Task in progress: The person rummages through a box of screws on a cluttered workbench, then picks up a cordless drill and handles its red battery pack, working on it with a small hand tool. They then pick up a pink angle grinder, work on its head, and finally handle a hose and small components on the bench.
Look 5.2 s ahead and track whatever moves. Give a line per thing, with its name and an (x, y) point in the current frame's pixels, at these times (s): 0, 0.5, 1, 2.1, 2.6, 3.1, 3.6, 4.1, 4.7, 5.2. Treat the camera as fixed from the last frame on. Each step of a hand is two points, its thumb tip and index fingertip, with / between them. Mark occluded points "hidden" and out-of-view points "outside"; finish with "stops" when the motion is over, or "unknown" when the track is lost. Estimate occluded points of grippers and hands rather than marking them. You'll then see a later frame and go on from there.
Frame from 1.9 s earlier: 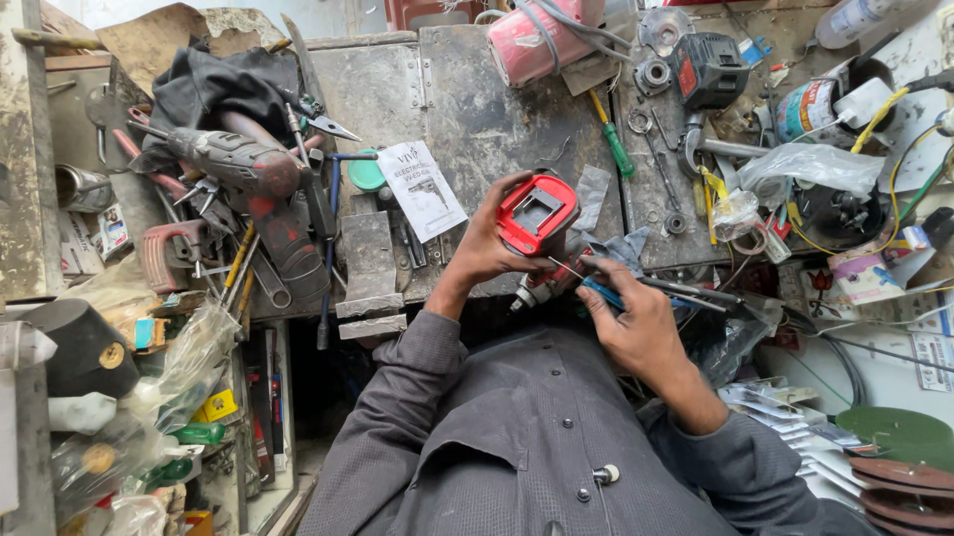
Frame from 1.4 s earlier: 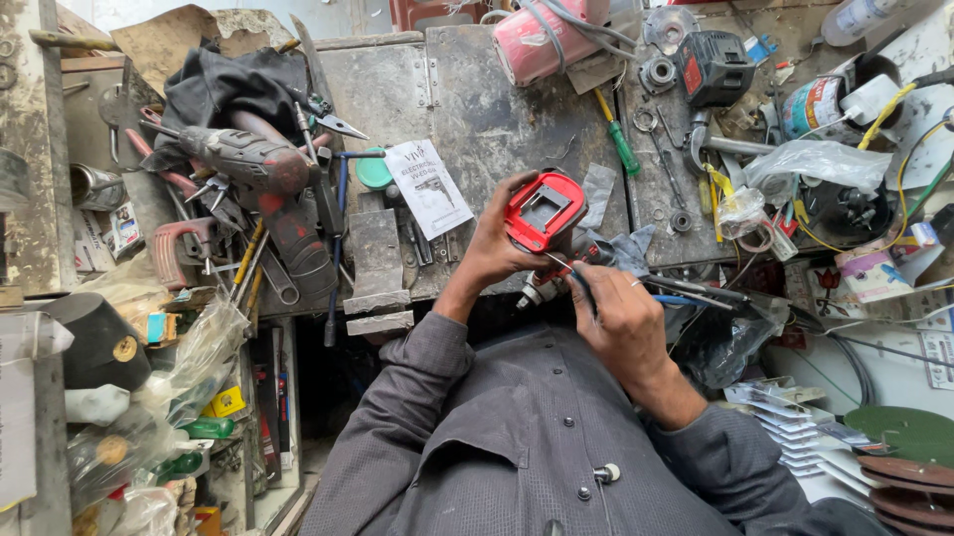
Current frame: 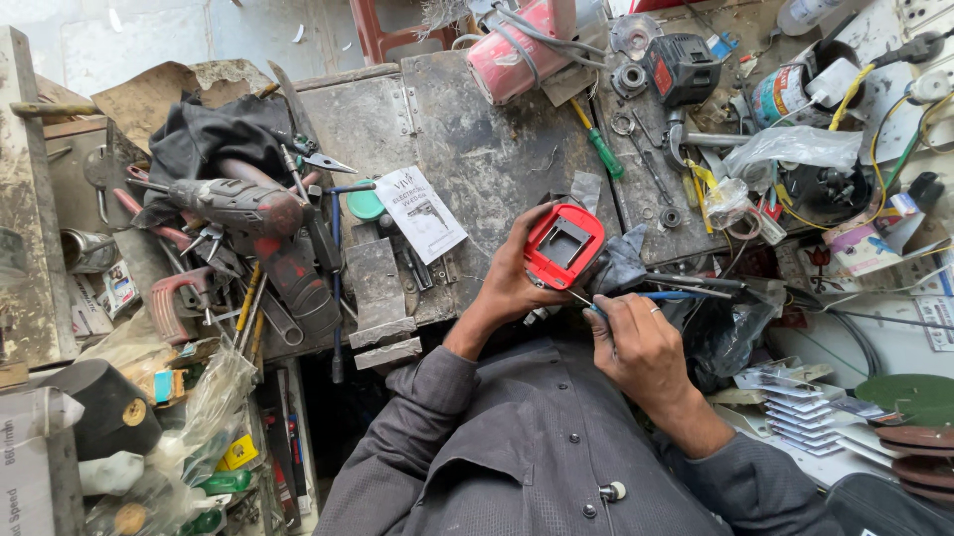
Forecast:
right hand: (590, 311)/(601, 299) (595, 303)/(588, 316) (585, 304)/(588, 312) (579, 311)/(580, 308) (585, 300)/(583, 314) (582, 316)/(590, 306) (589, 304)/(586, 310) (578, 320)/(580, 303) (589, 293)/(582, 304) (584, 311)/(590, 300)

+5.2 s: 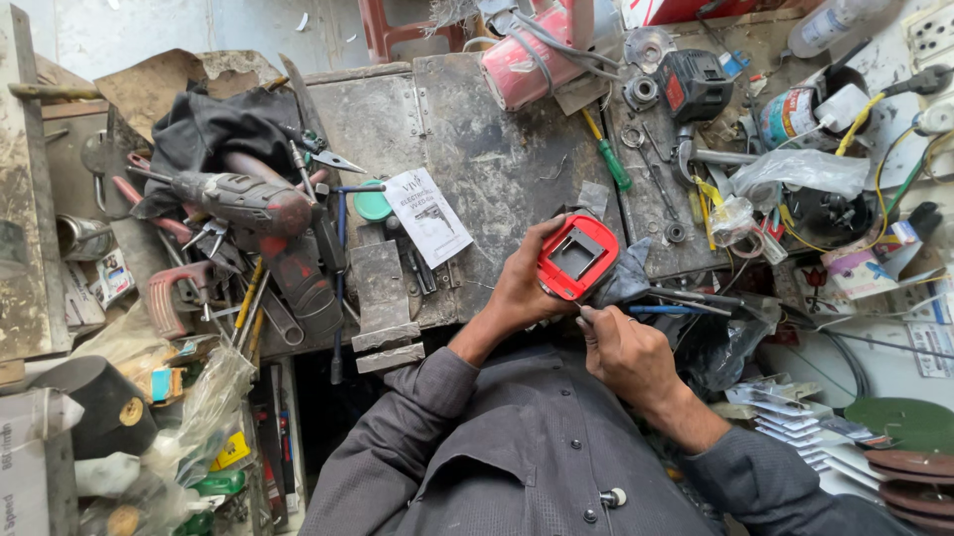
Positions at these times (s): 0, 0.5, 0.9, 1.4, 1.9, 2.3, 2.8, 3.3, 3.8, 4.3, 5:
small blue screwdriver: (587, 314) (604, 316) (600, 312) (601, 316) (606, 333) (597, 329) (592, 324) (601, 333) (590, 322) stops
right hand: (585, 322)/(592, 312) (611, 303)/(618, 315) (598, 318)/(602, 305) (601, 305)/(604, 317) (584, 325)/(587, 314) (582, 319)/(588, 322) (591, 319)/(591, 320) (584, 316)/(590, 321) (589, 317)/(587, 318) (579, 321)/(590, 315) (589, 320)/(582, 329)

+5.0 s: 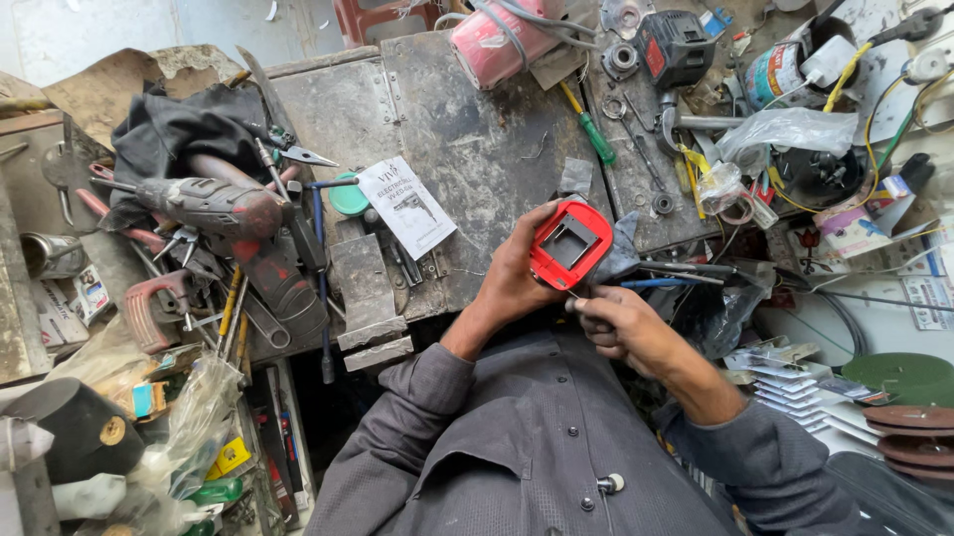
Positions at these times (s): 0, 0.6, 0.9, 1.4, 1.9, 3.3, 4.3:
red and black cordless drill: (569, 246) (567, 244) (569, 247) (563, 243) (568, 244) (628, 102) outside
small blue screwdriver: (581, 302) (575, 302) (580, 305) (588, 309) (577, 301) (655, 272) (692, 249)
left hand: (581, 283)/(553, 204) (578, 277)/(547, 202) (579, 282)/(548, 205) (574, 280)/(541, 202) (577, 273)/(546, 203) (624, 154)/(584, 55) outside
right hand: (583, 300)/(576, 309) (568, 301)/(580, 309) (583, 291)/(585, 309) (567, 306)/(573, 296) (566, 299)/(579, 306) (622, 272)/(612, 275) (653, 264)/(646, 266)

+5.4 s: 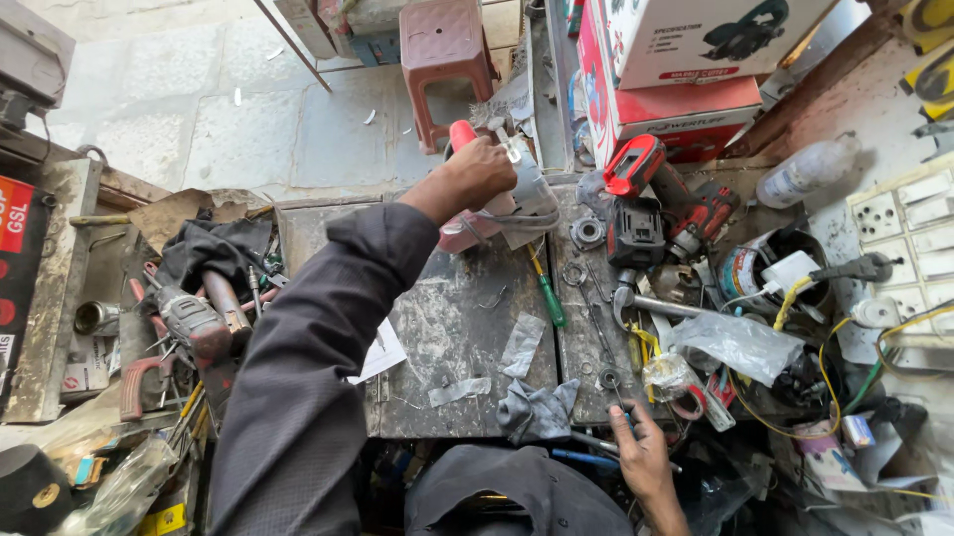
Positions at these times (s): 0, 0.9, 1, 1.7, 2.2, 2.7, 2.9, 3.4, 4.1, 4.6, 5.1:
small blue screwdriver: (628, 415) (580, 368) (573, 364) (566, 377) stops
pink grinder with red handle: (489, 201) (492, 337) (491, 337) (491, 341) (468, 337) (445, 368) (443, 352) (404, 329) (427, 391) (424, 341) (439, 359)
grey power cord: (514, 220) (509, 345) (504, 344) (507, 349) (528, 320) (595, 216) (655, 249) (681, 317) (640, 354) (625, 305) (615, 353)
left hand: (484, 191)/(491, 188) (499, 329)/(475, 319) (498, 331)/(476, 319) (499, 356)/(489, 327) (473, 357)/(466, 337) (440, 385)/(441, 352) (437, 358)/(440, 338) (392, 354)/(398, 319) (427, 434)/(433, 396) (446, 409)/(446, 395) (468, 411)/(465, 403)
right hand: (614, 408)/(607, 407) (581, 357)/(596, 345) (577, 349)/(592, 338) (576, 387)/(589, 377) (543, 373)/(568, 364) (693, 240)/(683, 231) (824, 254)/(803, 246) (728, 316)/(801, 304) (501, 279)/(478, 271) (598, 328)/(611, 308) (475, 337)/(471, 302)

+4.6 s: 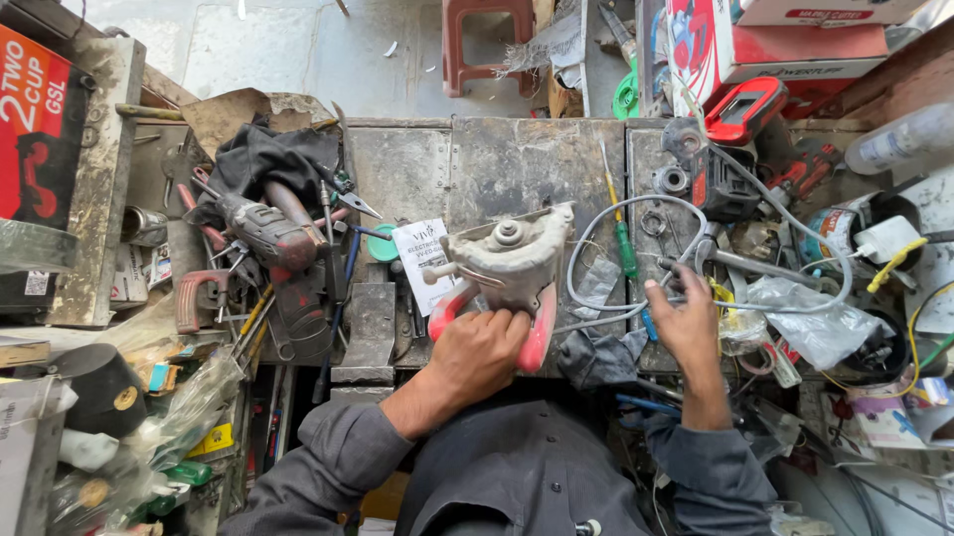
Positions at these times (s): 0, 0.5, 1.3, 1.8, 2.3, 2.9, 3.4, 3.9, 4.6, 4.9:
pink grinder with red handle: (504, 275) (527, 297) (532, 309) (534, 310) (536, 310) (533, 312) (536, 314) (529, 275) (501, 229) (498, 225)
grey power cord: (693, 261) (715, 300) (715, 300) (715, 300) (715, 300) (715, 300) (715, 300) (698, 305) (720, 312) (705, 313)
left hand: (512, 347)/(514, 333) (531, 351)/(528, 343) (540, 355)/(530, 356) (542, 358)/(538, 348) (543, 358)/(540, 350) (540, 360)/(534, 353) (542, 359)/(540, 350) (525, 330)/(525, 326) (489, 240)/(487, 225) (488, 230)/(487, 210)
right hand: (657, 283)/(672, 264) (557, 276)/(555, 240) (574, 281)/(574, 254) (569, 289)/(581, 249) (577, 294)/(587, 259) (564, 289)/(578, 263) (576, 296)/(581, 264) (662, 261)/(675, 246) (824, 309)/(840, 304) (827, 279)/(851, 276)

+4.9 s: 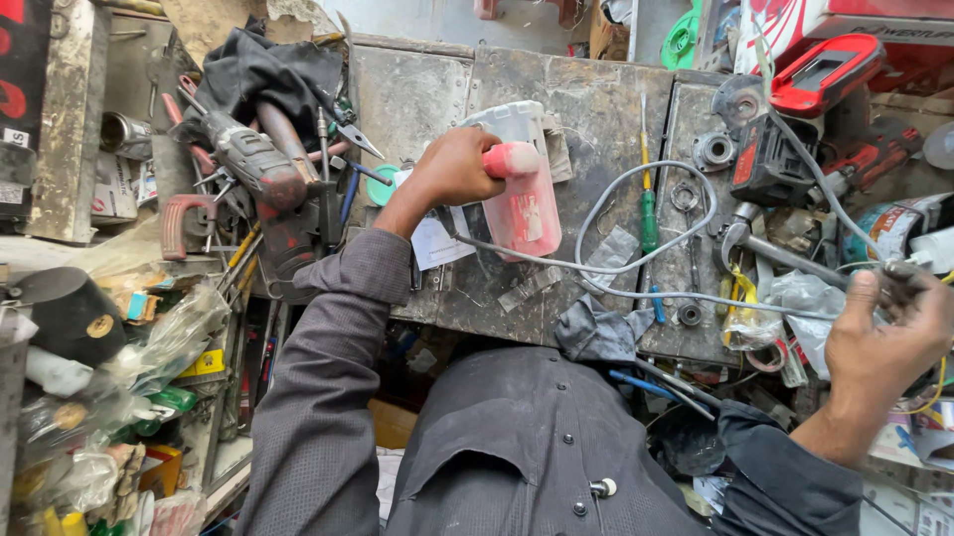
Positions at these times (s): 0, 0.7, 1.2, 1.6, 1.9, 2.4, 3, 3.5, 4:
grey power cord: (715, 301) (726, 306) (709, 300) (696, 300) (671, 249) (611, 277) (614, 271) (632, 285) (651, 317)
left hand: (498, 184)/(500, 161) (483, 180)/(483, 157) (494, 176)/(493, 152) (507, 172)/(496, 149) (555, 179)/(546, 118) (604, 280)/(613, 272) (637, 232)/(648, 252) (667, 223)/(675, 239) (701, 256)/(712, 265)
right hand: (857, 284)/(885, 284) (811, 304)/(833, 310) (760, 136)/(792, 121) (757, 148)/(782, 138) (678, 248)/(700, 243) (609, 303)/(634, 278) (669, 301)/(651, 303) (667, 337)/(651, 341) (755, 348)/(731, 343)

